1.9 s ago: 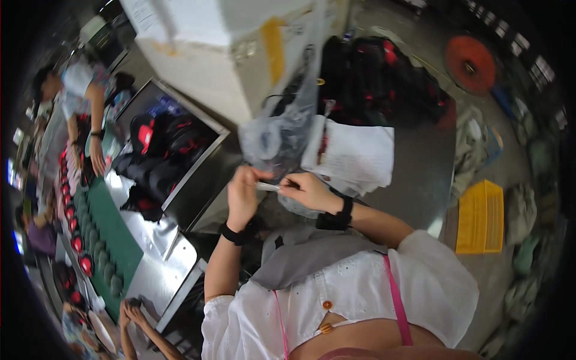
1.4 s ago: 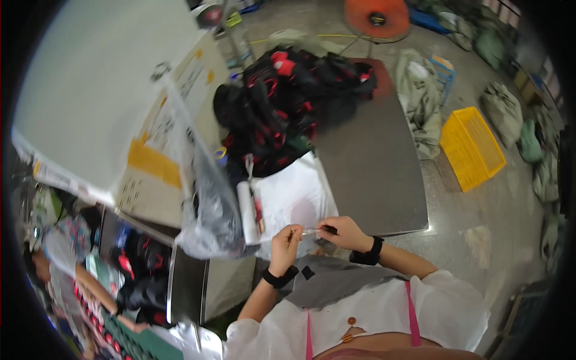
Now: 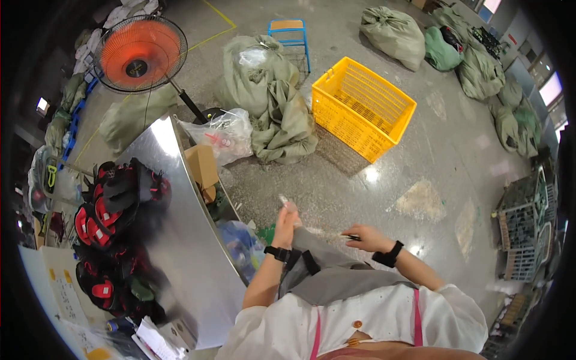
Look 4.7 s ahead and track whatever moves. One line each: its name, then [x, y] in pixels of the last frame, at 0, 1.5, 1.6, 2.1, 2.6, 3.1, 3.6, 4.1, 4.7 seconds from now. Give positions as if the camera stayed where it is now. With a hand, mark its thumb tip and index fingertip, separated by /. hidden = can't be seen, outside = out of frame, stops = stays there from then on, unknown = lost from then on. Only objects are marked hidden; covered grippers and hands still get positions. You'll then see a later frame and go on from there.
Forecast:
black thread snips: [352, 238] [443, 176] [453, 166] [486, 166] [503, 167] [514, 167] hidden hidden hidden
left hand: [295, 213]/[295, 206] [410, 163]/[409, 163] [402, 156]/[400, 156] [431, 137]/[427, 137] [482, 131]/[480, 132] [498, 138]/[496, 138] [519, 144]/[518, 145] [526, 154]/[525, 154] [539, 176]/[539, 177]
right hand: [348, 243]/[344, 235] [442, 176]/[441, 176] [453, 167]/[452, 166] [463, 218]/[459, 221] [469, 199]/[467, 202] [514, 167]/[513, 168] [532, 178]/[531, 180] [543, 188]/[542, 189] [540, 202]/[539, 202]

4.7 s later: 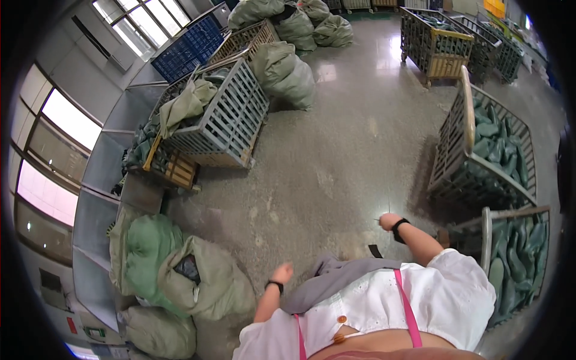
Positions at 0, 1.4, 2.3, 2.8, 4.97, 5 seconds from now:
grey-green woven sack: [284, 77] [284, 77] [274, 83] [285, 82] [295, 95] [296, 97]
left hand: [291, 269]/[290, 265] [283, 55]/[285, 51] [254, 80]/[255, 82] [276, 75]/[272, 79] outside outside
right hand: [382, 226]/[382, 226] [308, 63]/[308, 65] [277, 53]/[277, 54] [293, 47]/[294, 49] [276, 71]/[276, 73] [279, 73]/[279, 75]

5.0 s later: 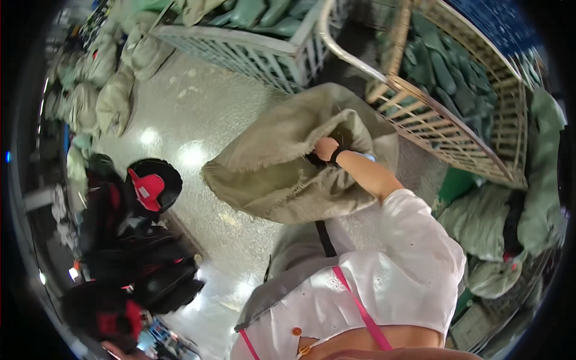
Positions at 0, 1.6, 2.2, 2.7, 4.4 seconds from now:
grey-green woven sack: [295, 157] [277, 327] hidden hidden hidden
bundle of black and red shoe uppers: [133, 247] [264, 329] outside outside [152, 315]
bundle of black and red shoe uppers: [314, 158] [212, 130] [216, 286] [184, 305] [145, 266]
left hand: [112, 331]/[105, 331] [259, 334]/[258, 333] outside outside [154, 321]/[156, 321]
right hand: [320, 150]/[321, 149] outside/[177, 345] [194, 316]/[199, 317] [176, 334]/[178, 334] [134, 278]/[135, 277]

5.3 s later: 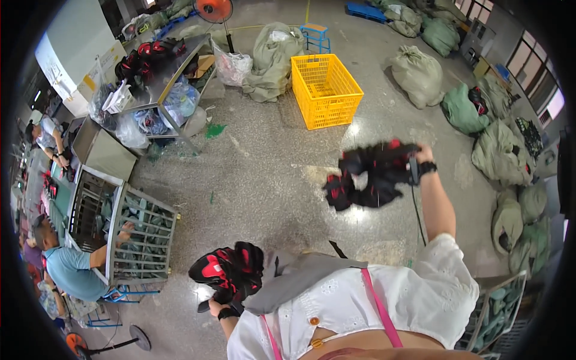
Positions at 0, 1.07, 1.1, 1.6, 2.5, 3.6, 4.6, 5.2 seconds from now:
bundle of black and red shoe uppers: [229, 272] [130, 42] [130, 38] [160, 84] [160, 74] [150, 86] [149, 77] [145, 79]
bundle of black and red shoe uppers: [371, 174] [315, 73] [315, 73] [315, 73] [315, 73] hidden hidden hidden
left hand: [209, 297]/[213, 296] [96, 44]/[100, 40] [95, 40]/[99, 36] [142, 107]/[141, 108] [143, 77]/[147, 68] [178, 84]/[172, 82] [155, 91]/[147, 91] [146, 89]/[138, 86]
right hand: [410, 150]/[409, 147] [234, 96]/[233, 99] [224, 94]/[223, 97] [190, 79]/[187, 83] [191, 77]/[186, 82] [165, 73]/[164, 72] [174, 61]/[169, 64] [147, 60]/[147, 62]

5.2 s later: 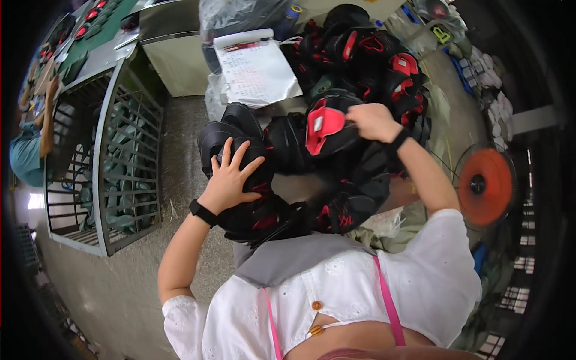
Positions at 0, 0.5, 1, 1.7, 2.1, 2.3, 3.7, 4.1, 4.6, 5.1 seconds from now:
black thread snips: hidden hidden hidden [388, 101] hidden hidden [367, 121] [394, 141] [447, 125] [395, 144]
bundle of black and red shoe uppers: [288, 162] [323, 171] [327, 176] [320, 168] [323, 164] [318, 164] [318, 168] [329, 169] [316, 162] [356, 175]
white tying cord: hidden hidden [330, 132] [310, 130] hidden hidden hidden hidden [411, 113] [371, 105]
left hand: [255, 196]/[260, 157] [308, 149]/[322, 128] [288, 128]/[289, 110] [301, 139]/[303, 132] [330, 126]/[327, 123] [332, 125]/[326, 124] [352, 118]/[352, 123] [380, 142]/[379, 126] [357, 137]/[353, 121] [342, 195]/[351, 161]
right hand: [357, 123]/[353, 122] [380, 151]/[382, 144] [396, 136]/[395, 131] [392, 107]/[385, 97] [339, 155]/[338, 148] [323, 143]/[325, 140] [363, 122]/[364, 115] [385, 136]/[383, 135] [436, 114]/[431, 111] [397, 129]/[395, 123]

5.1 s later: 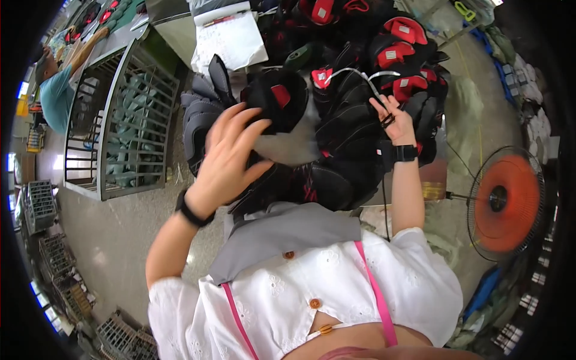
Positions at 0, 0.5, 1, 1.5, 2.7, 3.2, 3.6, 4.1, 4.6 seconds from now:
bundle of black and red shoe uppers: [279, 139] [254, 153] [231, 143] [220, 133] [148, 161] [120, 111] [111, 37] outside outside
left hand: [264, 163]/[266, 121] [243, 205]/[226, 191] [208, 195]/[202, 178] [211, 203]/[200, 184] [133, 219]/[126, 200] [111, 171]/[103, 161] [99, 84]/[97, 76] [112, 13]/[110, 9] outside
right hand: [389, 102]/[389, 95] [296, 190]/[292, 171] [301, 211]/[297, 205] [267, 106]/[274, 94] [187, 171]/[182, 149] [144, 114]/[137, 104] [126, 26]/[124, 22] outside outside

